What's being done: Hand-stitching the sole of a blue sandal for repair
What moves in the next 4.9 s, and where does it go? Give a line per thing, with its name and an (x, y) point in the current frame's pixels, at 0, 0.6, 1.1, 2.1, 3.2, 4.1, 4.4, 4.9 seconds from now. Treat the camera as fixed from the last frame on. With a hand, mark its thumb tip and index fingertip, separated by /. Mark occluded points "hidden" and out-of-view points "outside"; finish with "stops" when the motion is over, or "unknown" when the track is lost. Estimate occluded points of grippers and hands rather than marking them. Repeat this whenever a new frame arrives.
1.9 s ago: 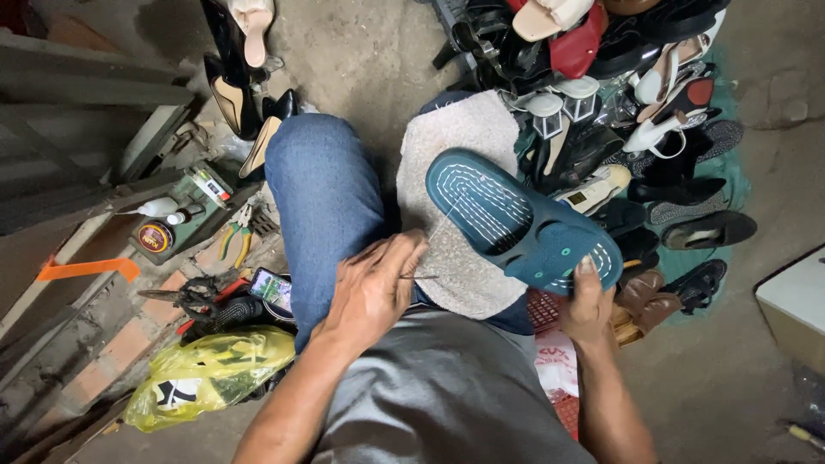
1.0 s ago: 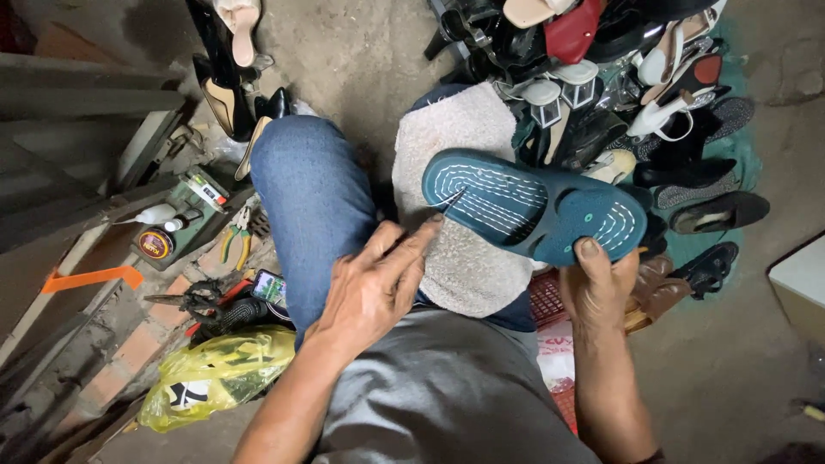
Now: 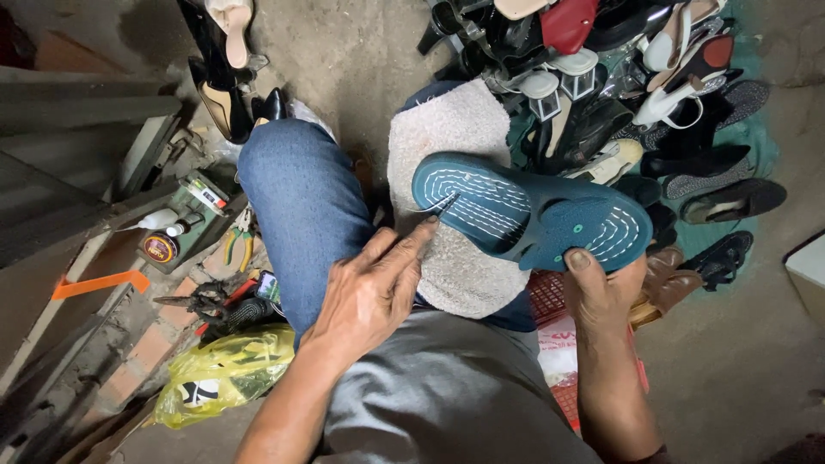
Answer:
blue sandal with white stitching: (531, 215) (530, 217) (484, 259) (379, 310) (401, 299) (413, 277) (413, 282) (407, 275)
stitching awl: (436, 214) (436, 216) (417, 218) hidden hidden (391, 237) (383, 239) (349, 251)
white thread: hidden hidden hidden (418, 327) (438, 249) (426, 221) (423, 227) (385, 231)
left hand: (412, 251)/(437, 229) (412, 252)/(436, 230) (376, 254)/(416, 222) (370, 285)/(388, 246) (380, 256)/(399, 255) (391, 229)/(397, 224) (399, 244)/(369, 258) (370, 260)/(338, 268)
right hand: (565, 248)/(598, 220) (565, 252)/(597, 225) (502, 335)/(512, 217) (427, 372)/(407, 310) (468, 265)/(451, 259) (439, 237)/(429, 208) (442, 241)/(433, 222) (447, 268)/(433, 253)

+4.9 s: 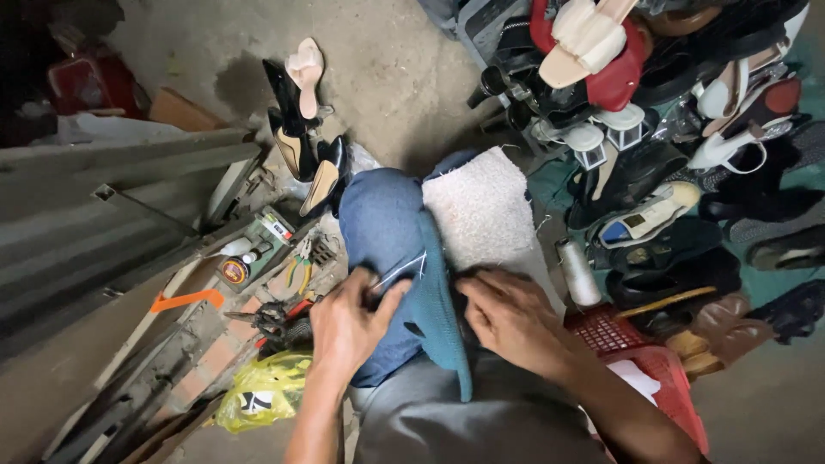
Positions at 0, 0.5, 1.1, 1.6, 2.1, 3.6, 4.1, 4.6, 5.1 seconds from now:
blue sandal with white stitching: (438, 304) (451, 292) (495, 271) (509, 262) (497, 272) (475, 274) (475, 274) (486, 269) (482, 267)
stitching awl: (387, 278) (404, 264) (418, 291) (428, 258) (427, 259) hidden hidden hidden (434, 287)
white thread: (420, 263) (421, 252) (426, 264) (438, 246) (439, 246) (413, 247) (561, 268) (447, 297) (444, 288)
left hand: (405, 288)/(376, 293) (416, 280)/(408, 253) (436, 285)/(428, 299) (429, 263)/(436, 251) (431, 267)/(438, 253) (439, 295)/(440, 294) (445, 292)/(447, 290) (455, 295)/(458, 296) (453, 289)/(456, 292)
right hand: (474, 301)/(462, 286) (476, 373)/(485, 303) (541, 292)/(529, 269) (563, 290)/(551, 261) (544, 300)/(537, 267) (565, 294)/(549, 279) (669, 291)/(661, 325) (553, 339)/(547, 305) (490, 342)/(513, 298)

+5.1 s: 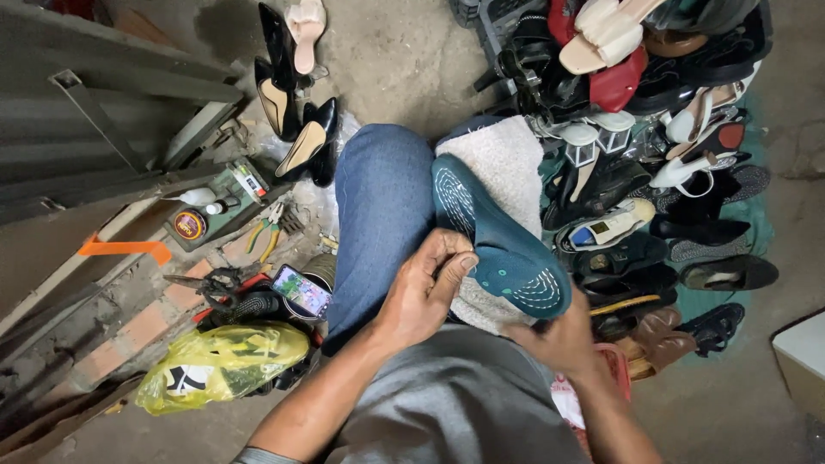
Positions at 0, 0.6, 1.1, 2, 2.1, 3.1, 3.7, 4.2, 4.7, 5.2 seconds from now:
blue sandal with white stitching: (500, 241) (560, 224) (562, 223) (563, 224) (565, 222) (508, 252) (448, 295) (451, 297) (448, 301) (452, 307)
stitching awl: (451, 255) (426, 222) (483, 219) (485, 219) (483, 219) (452, 218) hidden hidden hidden hidden
white thread: (464, 255) (480, 201) hidden hidden hidden hidden (571, 260) (496, 245) (471, 243) (475, 237)
left hand: (472, 259)/(473, 262) (419, 245)/(431, 225) (460, 248)/(481, 233) (459, 250)/(483, 234) (457, 249)/(479, 235) (447, 242)/(454, 246) (421, 261)/(432, 243) (435, 250)/(445, 255) (429, 250)/(447, 250) (431, 255)/(452, 255)
right hand: (493, 321)/(518, 280) (629, 234)/(585, 233) (641, 239)/(609, 237) (644, 240)/(612, 225) (643, 247)/(606, 224) (507, 318)/(513, 285) (621, 233)/(646, 242) (523, 234)/(527, 221) (548, 238)/(561, 243) (479, 257)/(473, 231)

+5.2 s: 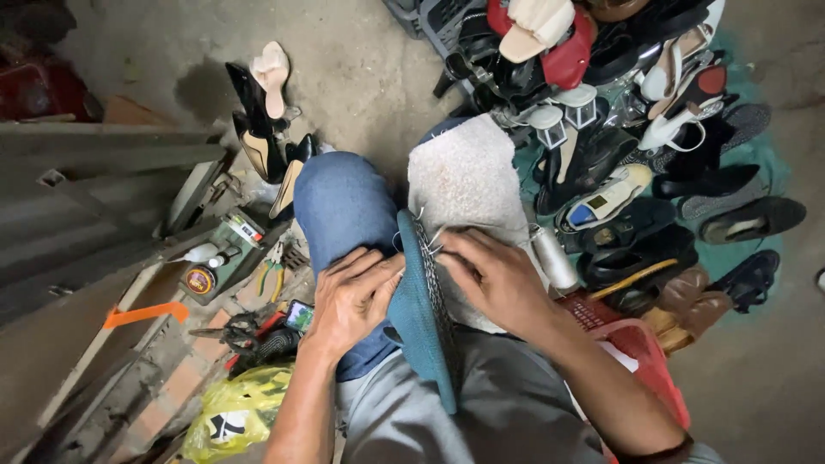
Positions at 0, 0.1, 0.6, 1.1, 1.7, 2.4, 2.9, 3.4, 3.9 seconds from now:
blue sandal with white stitching: (421, 309) (420, 308) (421, 310) (422, 310) (424, 305) (434, 276) (438, 272) (471, 261) (460, 258)
stitching awl: hidden hidden hidden hidden (408, 265) (380, 258) (377, 261) (382, 252) (404, 253)
white thread: (436, 236) (443, 235) (435, 238) (449, 273) (439, 252) (398, 248) (401, 241) (410, 240) (417, 239)
left hand: (395, 262)/(417, 258) (394, 261)/(416, 257) (398, 270)/(407, 260) (399, 262)/(410, 269) (402, 260)/(413, 266) (415, 267)/(373, 270) (392, 265)/(372, 278) (395, 258)/(391, 272) (419, 256)/(418, 254)
right hand: (445, 254)/(436, 230) (445, 252)/(434, 239) (512, 230)/(500, 179) (476, 286)/(464, 288) (449, 263)/(436, 242) (451, 256)/(428, 225) (483, 292)/(469, 277) (519, 310)/(522, 270) (509, 275)/(493, 252)

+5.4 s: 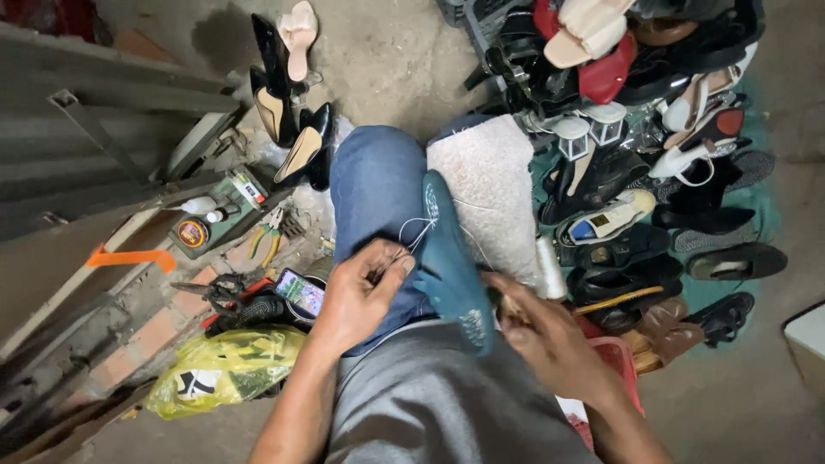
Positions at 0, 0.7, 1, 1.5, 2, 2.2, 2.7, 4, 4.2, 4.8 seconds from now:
blue sandal with white stitching: (451, 264) (437, 261) (437, 261) (454, 261) (514, 251) (541, 241) (547, 238) (541, 234) stops
stitching awl: (400, 256) (373, 253) (413, 251) (425, 240) (438, 229) (443, 224) (471, 233) (481, 225) stops
white thread: (415, 232) (412, 241) (420, 240) (437, 234) (458, 225) (467, 221) hidden hidden hidden hidden
left hand: (406, 266)/(407, 265) (389, 251)/(379, 222) (405, 254)/(414, 242) (418, 258)/(429, 257) (449, 267)/(468, 232) (438, 248)/(453, 219) (449, 271)/(466, 248) (453, 258)/(476, 241) stops
right hand: (504, 325)/(493, 273) (566, 263)/(566, 235) (454, 237)/(454, 226) (523, 258)/(523, 276) (561, 309)/(567, 293) (624, 269)/(605, 261) (628, 242)/(609, 268) (580, 269)/(579, 255) (603, 261)/(592, 240) (589, 263)/(599, 244)

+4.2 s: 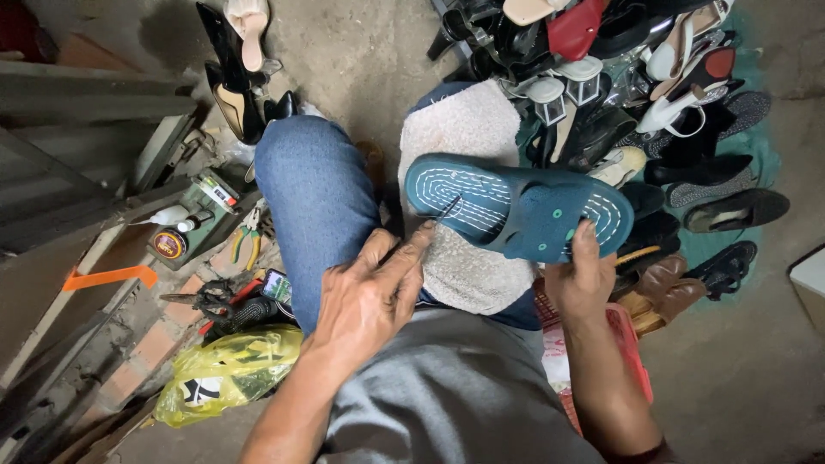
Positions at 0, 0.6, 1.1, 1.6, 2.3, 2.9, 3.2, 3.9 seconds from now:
blue sandal with white stitching: (520, 210) (519, 210) (516, 226) (483, 250) (395, 282) (401, 286) (412, 287) (419, 274)
stitching awl: (440, 217) (439, 216) (437, 216) (425, 224) hidden hidden hidden hidden
white thread: hidden hidden hidden hidden (422, 262) (421, 231) (429, 255) hidden
left hand: (412, 257)/(436, 235) (412, 255)/(435, 233) (404, 253)/(435, 227) (401, 244)/(436, 233) (368, 271)/(378, 237) (379, 251)/(387, 256) (384, 250)/(391, 257) (392, 260)/(395, 247)
right hand: (584, 233)/(571, 211) (571, 235)/(578, 217) (543, 265)/(541, 249) (504, 308)/(517, 235) (411, 355)/(422, 282) (435, 241)/(424, 233) (463, 292)/(455, 290) (453, 249)/(444, 223)

